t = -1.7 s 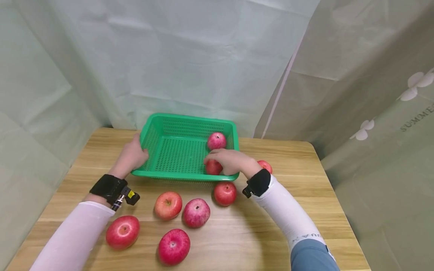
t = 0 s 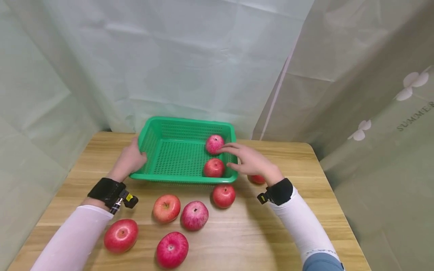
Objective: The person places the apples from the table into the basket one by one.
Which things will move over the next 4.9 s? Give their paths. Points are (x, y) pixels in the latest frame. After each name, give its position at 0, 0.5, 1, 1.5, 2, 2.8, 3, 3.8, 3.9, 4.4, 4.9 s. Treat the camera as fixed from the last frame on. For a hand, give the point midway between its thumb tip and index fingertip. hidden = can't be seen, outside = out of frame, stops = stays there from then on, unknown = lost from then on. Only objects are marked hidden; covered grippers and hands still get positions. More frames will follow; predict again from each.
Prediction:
right hand: (215, 159) (225, 159) (238, 161) (246, 171) (250, 172) (253, 171) (252, 172) (248, 172) (247, 172) stops

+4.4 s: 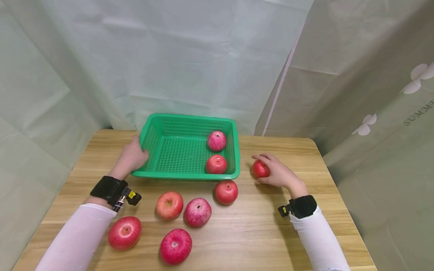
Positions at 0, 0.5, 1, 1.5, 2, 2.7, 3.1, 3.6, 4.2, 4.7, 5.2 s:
red apple: (262, 169) (262, 169) (262, 169) (261, 169) (262, 168) (259, 159) (256, 149) (253, 146) (242, 140) (231, 139) (216, 140)
right hand: (248, 169) (247, 171) (247, 171) (247, 171) (248, 170) (247, 160) (244, 150) (241, 145) (232, 140) (219, 140) (206, 140)

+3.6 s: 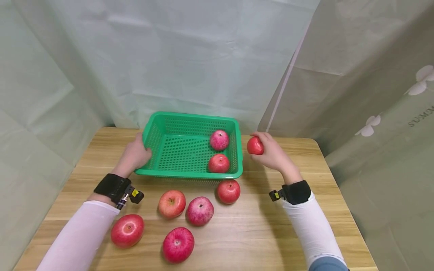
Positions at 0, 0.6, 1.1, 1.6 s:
red apple: (256, 146) (245, 139) (234, 139) (219, 139)
right hand: (244, 145) (234, 139) (221, 139) (208, 139)

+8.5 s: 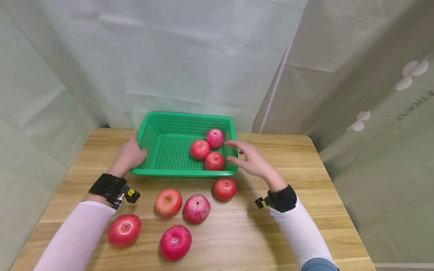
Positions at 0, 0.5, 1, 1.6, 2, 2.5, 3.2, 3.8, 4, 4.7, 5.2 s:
right hand: (218, 151) (229, 159) (235, 171) (235, 183) (230, 190) (225, 192) (213, 191) (209, 191) stops

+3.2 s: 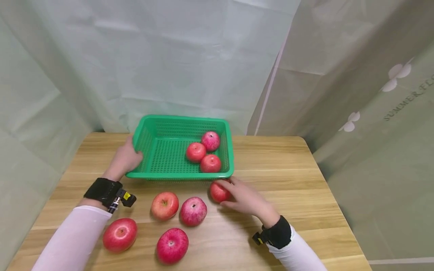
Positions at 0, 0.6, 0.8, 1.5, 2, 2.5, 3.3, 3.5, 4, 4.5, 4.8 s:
red apple: (220, 191) (220, 191) (220, 191) (219, 191) (220, 191) (229, 193) (232, 192) (231, 192) (231, 189) (230, 182) (228, 178)
right hand: (209, 193) (205, 194) (205, 193) (204, 194) (205, 194) (213, 196) (215, 196) (214, 196) (215, 192) (212, 185) (211, 179)

